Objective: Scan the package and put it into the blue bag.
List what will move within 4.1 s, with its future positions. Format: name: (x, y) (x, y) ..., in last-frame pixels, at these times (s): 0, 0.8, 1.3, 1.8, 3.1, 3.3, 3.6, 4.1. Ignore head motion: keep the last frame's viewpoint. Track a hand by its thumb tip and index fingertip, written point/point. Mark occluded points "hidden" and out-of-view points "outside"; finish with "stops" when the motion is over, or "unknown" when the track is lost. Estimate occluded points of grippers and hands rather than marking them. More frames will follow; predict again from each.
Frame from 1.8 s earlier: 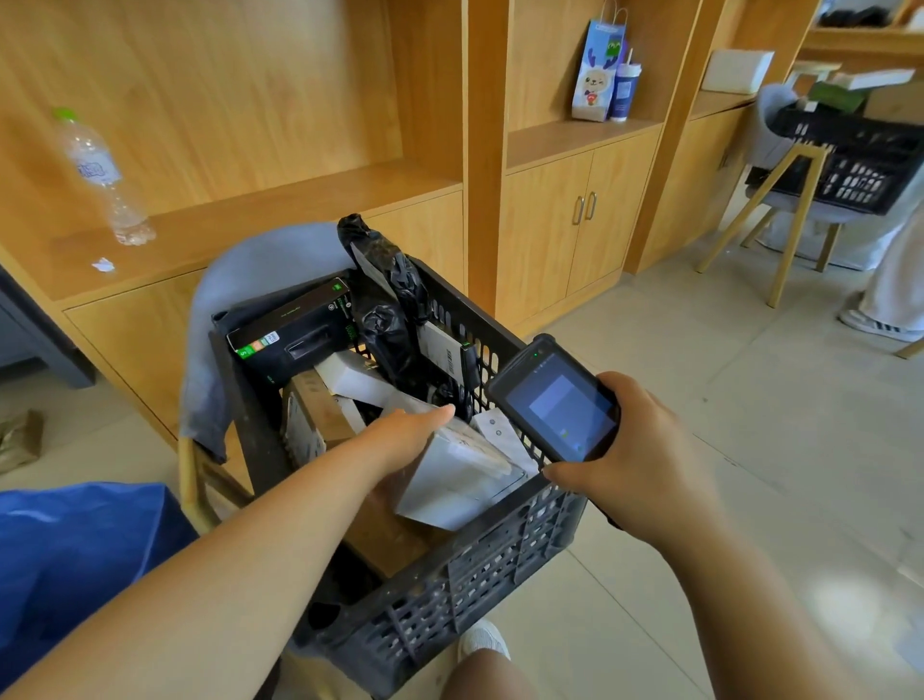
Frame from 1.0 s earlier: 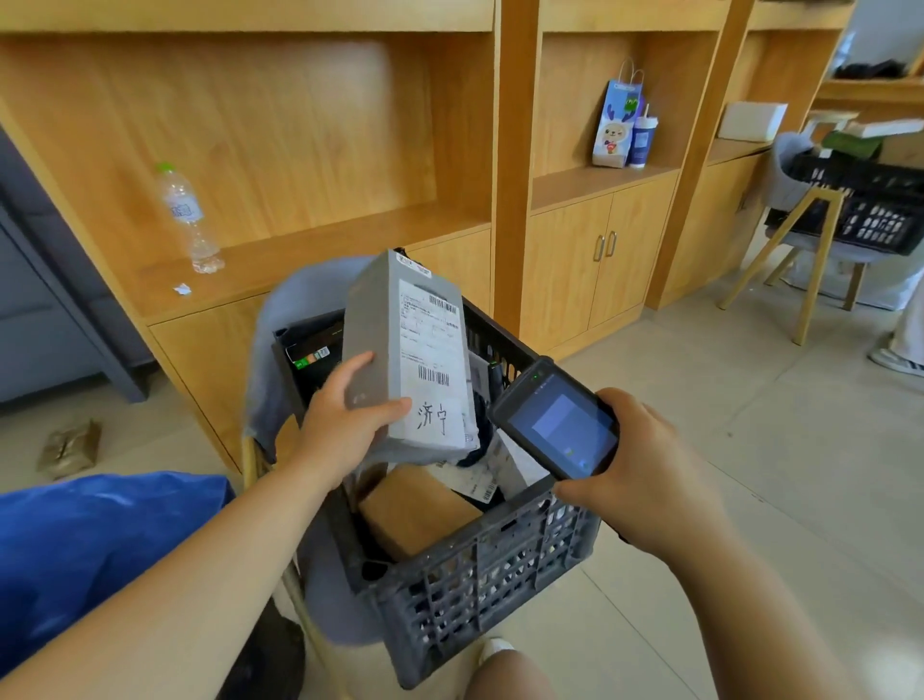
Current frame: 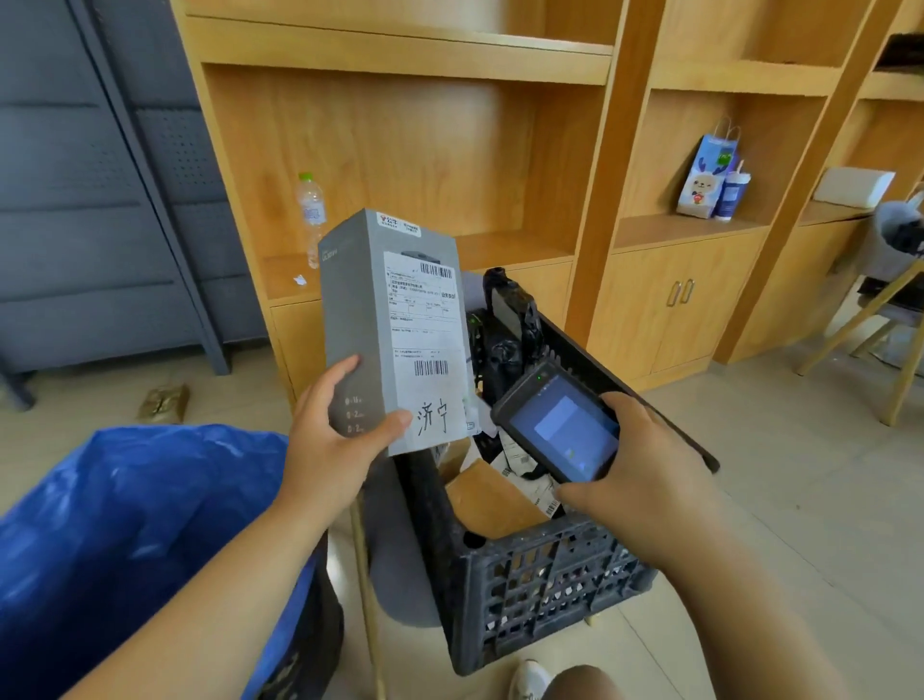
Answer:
black handheld scanner: (560, 424) (386, 465) (625, 422) (670, 419) (640, 413) (597, 416) (560, 418) (559, 416)
grey box with handwritten label: (399, 332) (111, 695) hidden hidden hidden hidden hidden hidden
brown cardboard box: (494, 505) (494, 505) (494, 505) (516, 541) (455, 386) (422, 419) stops
left hand: (406, 414)/(360, 355) (205, 559)/(201, 569) (479, 440)/(471, 443) (498, 528)/(540, 504) (442, 467)/(465, 383) (436, 479)/(462, 399) (415, 399)/(421, 386) (416, 398)/(367, 393)
right hand: (553, 485)/(595, 396) (381, 534)/(414, 431) (611, 480)/(655, 410) (661, 465)/(696, 412) (629, 469)/(669, 405) (584, 476)/(625, 404) (546, 479)/(591, 391) (543, 481)/(593, 386)

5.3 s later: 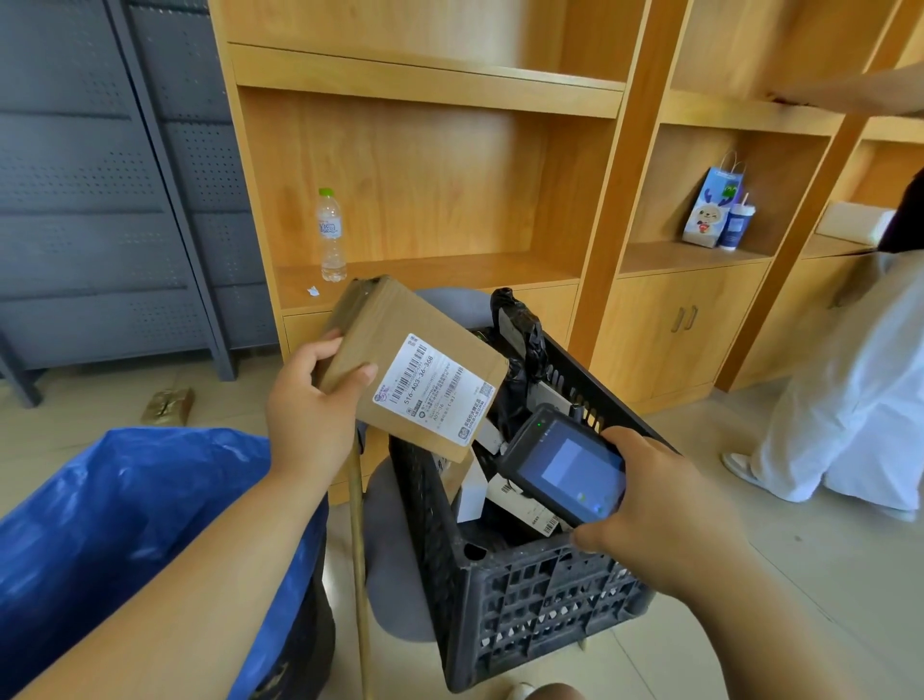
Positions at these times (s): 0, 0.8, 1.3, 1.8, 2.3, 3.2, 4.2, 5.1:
black handheld scanner: (567, 469) (408, 476) (406, 476) (640, 431) (664, 391) (656, 379) (572, 468) (551, 497)
brown cardboard box: (416, 369) (221, 444) (186, 581) stops
black plastic mailer with label: (517, 326) (517, 326) (517, 326) (517, 326) (517, 326) (522, 337) (426, 468) (387, 441)
left hand: (366, 363)/(345, 337) (107, 464)/(74, 450) (199, 544)/(198, 546) (474, 439)/(473, 444) (527, 380)/(511, 354) (521, 336)/(511, 337) (384, 476)/(403, 471) (353, 468)/(335, 449)
right hand: (567, 529)/(593, 434) (407, 548)/(438, 442) (400, 548)/(431, 441) (628, 491)/(669, 419) (656, 432)/(685, 384) (645, 421)/(676, 370) (555, 538)/(603, 443) (552, 561)/(579, 459)

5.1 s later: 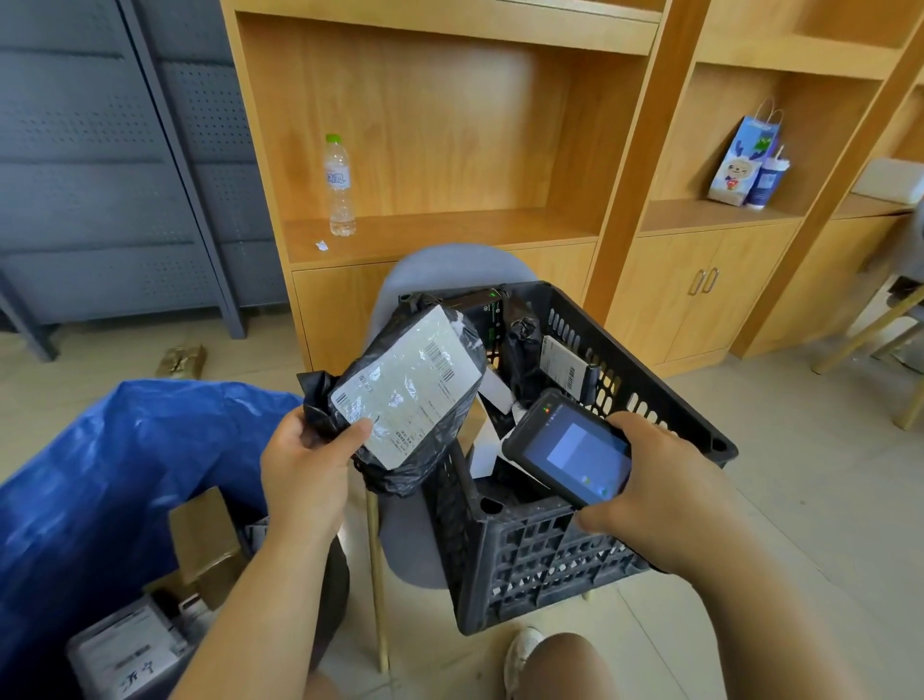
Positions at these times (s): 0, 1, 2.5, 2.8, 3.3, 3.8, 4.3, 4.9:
black handheld scanner: (572, 452) (424, 440) (647, 339) (656, 354) (621, 395) (586, 405) (566, 415) (537, 432)
black plastic mailer with label: (401, 395) (220, 597) stops
black plastic mailer with label: (520, 346) (520, 346) (527, 337) (532, 359) (478, 396) (452, 425) (441, 409) (389, 352)
left hand: (368, 420)/(350, 400) (186, 511)/(188, 514) (504, 333)/(511, 337) (474, 314)/(479, 315) (394, 402)/(408, 396) (415, 394)/(414, 431) (418, 427)/(398, 439) (372, 383)/(308, 375)
right hand: (572, 514)/(602, 415) (423, 509)/(448, 413) (639, 371)/(669, 328) (645, 391)/(683, 349) (603, 448)/(651, 377) (570, 468)/(620, 382) (558, 480)/(597, 389) (547, 493)/(556, 388)

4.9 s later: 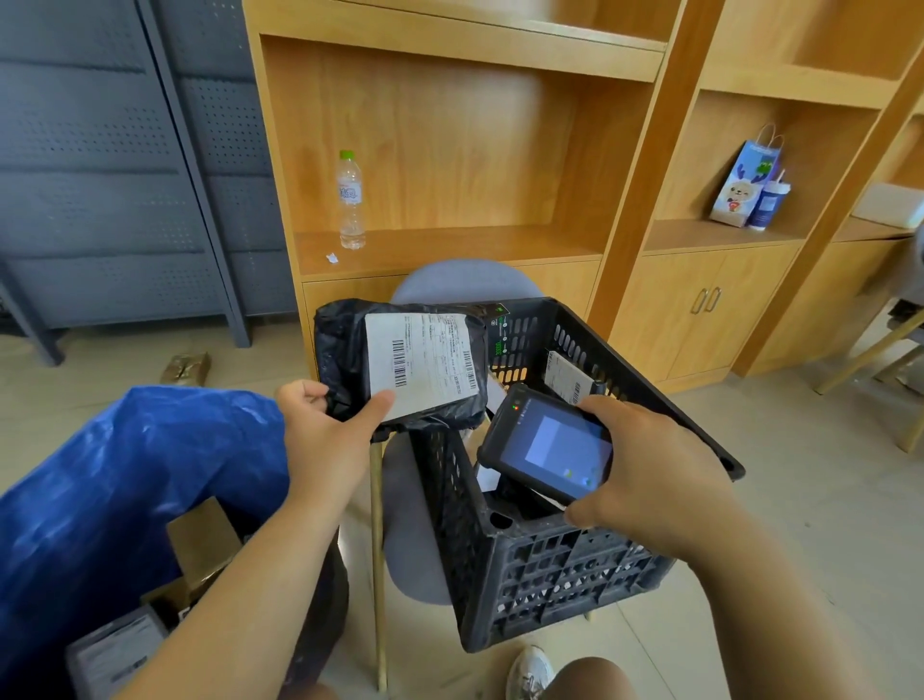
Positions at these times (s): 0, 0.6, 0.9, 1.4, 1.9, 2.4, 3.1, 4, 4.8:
black handheld scanner: (550, 447) (448, 443) (376, 459) (510, 431) (614, 375) (581, 337) (624, 359) (611, 431) (611, 445)
black plastic mailer with label: (404, 365) (252, 427) (132, 497) hidden hidden hidden hidden hidden hidden
black box with green accents: (494, 332) (494, 332) (494, 332) (494, 332) (494, 332) (467, 333) (510, 333) (487, 435) (476, 422)
left hand: (387, 395)/(325, 386) (227, 434)/(200, 455) (143, 491)/(141, 514) (338, 456)/(336, 469) (462, 351)/(456, 352) (458, 349)/(441, 313) (485, 357)/(478, 321) (463, 459)/(460, 418) (420, 429)/(412, 419)
right hand: (560, 508)/(569, 404) (453, 509)/(470, 406) (385, 525)/(399, 426) (507, 491)/(530, 398) (607, 417)/(638, 362) (581, 367)/(600, 331) (618, 396)/(650, 346) (598, 489)/(646, 403) (597, 503)/(642, 422)

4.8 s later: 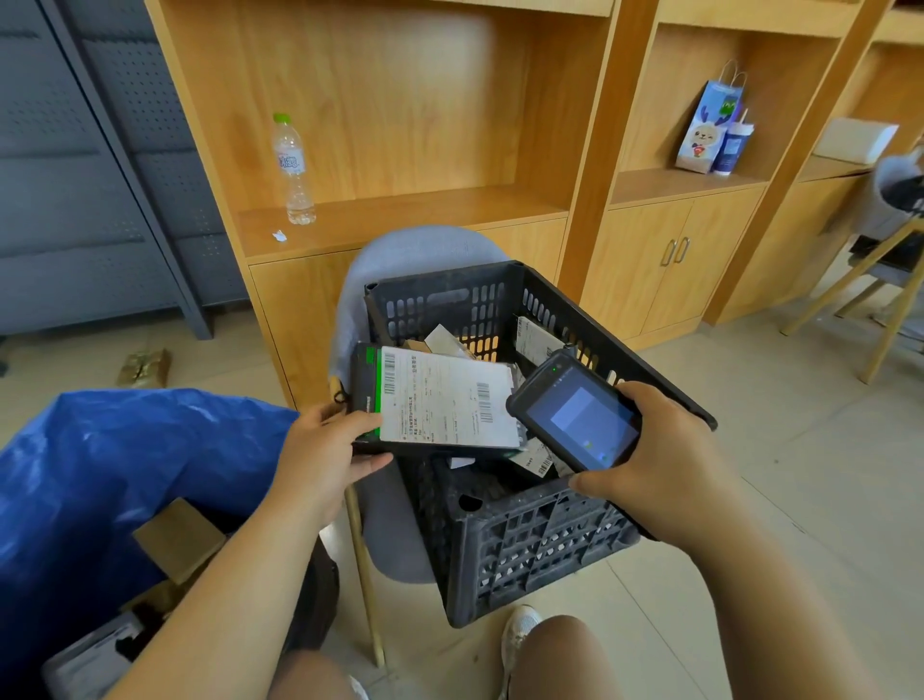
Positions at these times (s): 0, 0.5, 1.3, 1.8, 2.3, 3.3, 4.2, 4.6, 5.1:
black handheld scanner: (577, 414) (558, 445) (421, 429) (369, 443) (560, 382) (665, 323) (683, 332) (639, 368) (580, 411)
black box with green accents: (437, 401) (359, 368) (145, 448) (151, 640) stops
slim black cable box: (539, 342) (539, 342) (539, 342) (539, 342) (539, 342) (542, 336) (527, 334) (478, 347) (438, 405)
left hand: (376, 415)/(368, 405) (327, 404)/(295, 370) (107, 484)/(69, 473) (116, 555)/(113, 554) (388, 384)/(387, 387) (575, 356)/(560, 337) (514, 328)/(505, 303) (440, 365)/(441, 329) (384, 447)/(389, 402)
right hand: (566, 477)/(609, 387) (562, 505)/(583, 412) (423, 499)/(448, 397) (376, 513)/(396, 414) (553, 441)/(586, 363) (656, 357)/(688, 313) (676, 374)/(714, 319) (628, 421)/(668, 357) (567, 474)/(613, 389)

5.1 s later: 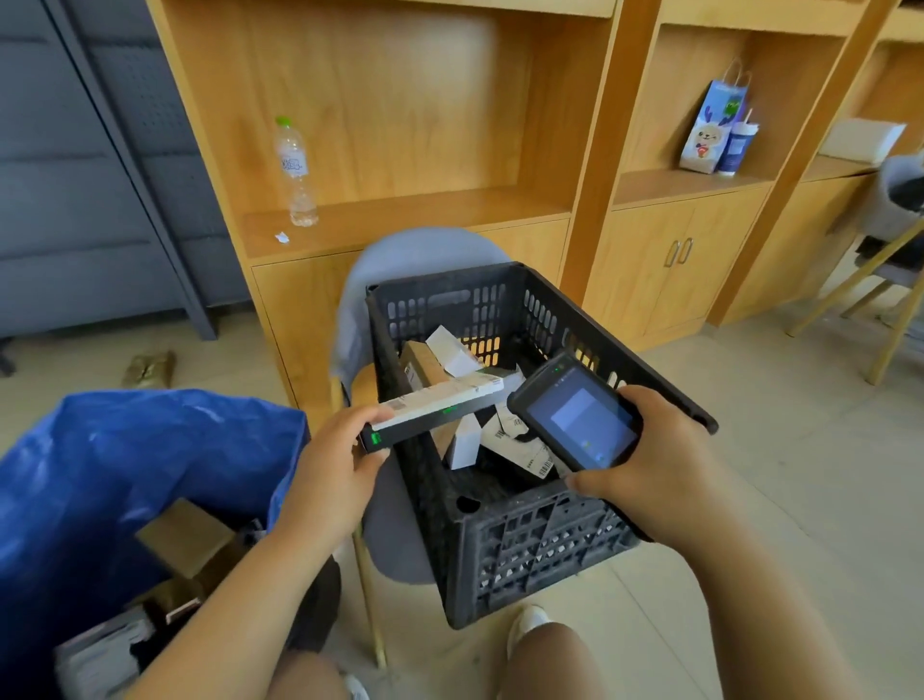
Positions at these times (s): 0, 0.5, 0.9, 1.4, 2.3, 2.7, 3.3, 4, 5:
black handheld scanner: (577, 414) (565, 423) (534, 449) (504, 446) (394, 439) (575, 392) (696, 377) (707, 390) (566, 424)
slim black cable box: (436, 407) (429, 418) (390, 385) (344, 386) hidden hidden hidden hidden hidden
long white box: (581, 449) (581, 449) (581, 449) (581, 449) (581, 449) (581, 449) (594, 452) (580, 446) (379, 388)
left hand: (382, 450)/(387, 404) (377, 439)/(352, 409) (357, 422)/(337, 391) (309, 426)/(287, 396) (205, 525)/(202, 527) (397, 384)/(397, 386) (560, 435)/(593, 427) (549, 442)/(557, 409) (356, 427)/(351, 418)
right hand: (564, 477)/(611, 392) (556, 489)/(598, 396) (535, 516)/(555, 422) (504, 515)/(528, 412) (396, 508)/(421, 406) (568, 453)/(598, 380) (690, 423)/(723, 370) (697, 434)/(730, 384) (559, 495)/(599, 395)

